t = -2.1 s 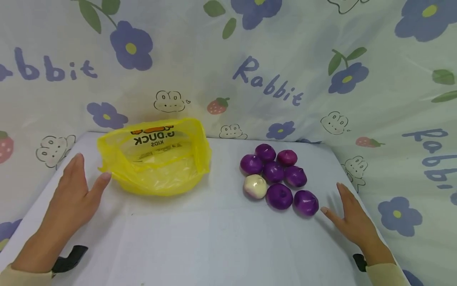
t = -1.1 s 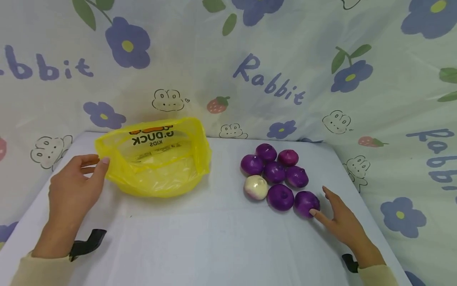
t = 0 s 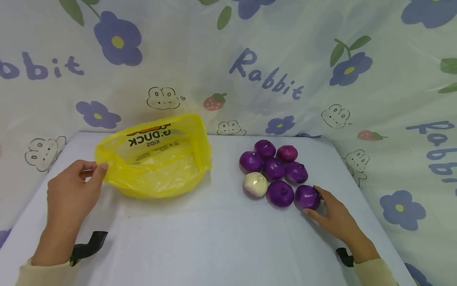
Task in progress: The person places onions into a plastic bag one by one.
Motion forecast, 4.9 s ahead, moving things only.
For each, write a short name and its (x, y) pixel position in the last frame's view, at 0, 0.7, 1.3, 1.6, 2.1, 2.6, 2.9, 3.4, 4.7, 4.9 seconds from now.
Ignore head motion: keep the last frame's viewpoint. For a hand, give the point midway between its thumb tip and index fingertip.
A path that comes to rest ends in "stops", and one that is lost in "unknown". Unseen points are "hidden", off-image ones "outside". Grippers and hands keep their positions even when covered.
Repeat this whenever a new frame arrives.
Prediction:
purple onion: (307, 198) (308, 195) (307, 191) (301, 188) (282, 177) (266, 170) (253, 168) (229, 167) (179, 154) (175, 154)
left hand: (89, 169) (90, 169) (93, 169) (94, 169) (98, 168) (98, 169) (99, 169) (99, 170) (103, 170) (103, 171)
right hand: (303, 200) (305, 197) (303, 194) (297, 191) (279, 180) (263, 174) (250, 171) (226, 169) (172, 156) (168, 157)

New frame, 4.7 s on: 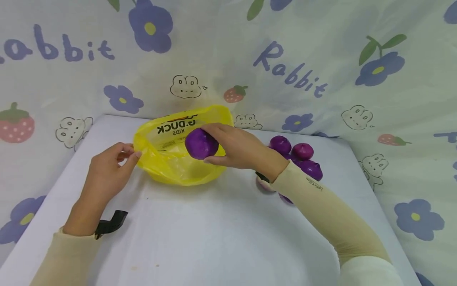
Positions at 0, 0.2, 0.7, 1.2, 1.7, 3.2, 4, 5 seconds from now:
yellow plastic bag: (181, 148) (179, 149) (178, 155) (184, 164) (186, 163) (190, 166) stops
purple onion: (201, 144) (197, 144) (189, 146) (176, 149) (171, 147) stops
left hand: (128, 154) (128, 154) (128, 157) (131, 160) (130, 160) (137, 163) stops
right hand: (195, 145) (190, 146) (181, 147) (169, 150) (163, 148) (161, 145) (160, 147) (168, 153)

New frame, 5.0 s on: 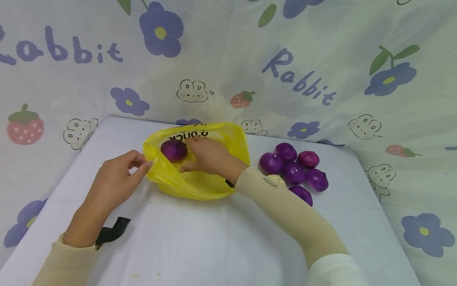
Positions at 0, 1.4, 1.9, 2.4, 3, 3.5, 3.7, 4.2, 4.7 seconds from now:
yellow plastic bag: (194, 171) (198, 162) stops
right hand: (173, 157) (208, 176) (245, 175) (265, 181) (281, 189) (289, 194) (291, 197) stops

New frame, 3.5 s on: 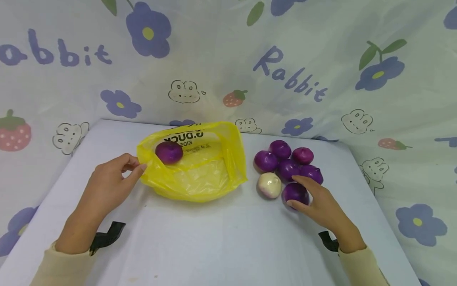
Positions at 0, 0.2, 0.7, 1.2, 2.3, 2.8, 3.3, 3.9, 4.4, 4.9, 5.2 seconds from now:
purple onion: (295, 195) (295, 195) (294, 196) (295, 197) (295, 197) (294, 197) (295, 199) (296, 200) (291, 198) (288, 194) (285, 191)

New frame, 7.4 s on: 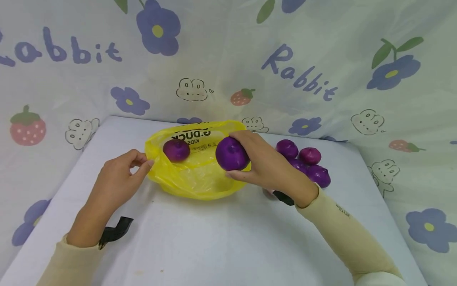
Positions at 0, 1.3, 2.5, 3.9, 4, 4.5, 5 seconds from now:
purple onion: (232, 154) (202, 146) (198, 143) stops
right hand: (221, 156) (192, 147) (190, 142) (194, 151) (196, 153) (208, 164) (231, 173)

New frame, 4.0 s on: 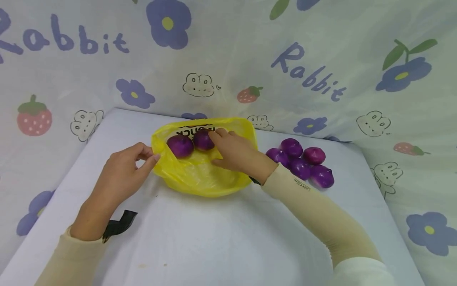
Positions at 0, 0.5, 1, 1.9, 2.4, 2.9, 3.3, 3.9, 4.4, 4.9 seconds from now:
right hand: (202, 149) (215, 161) (238, 172) (276, 181) (277, 179) (274, 181) (272, 182) stops

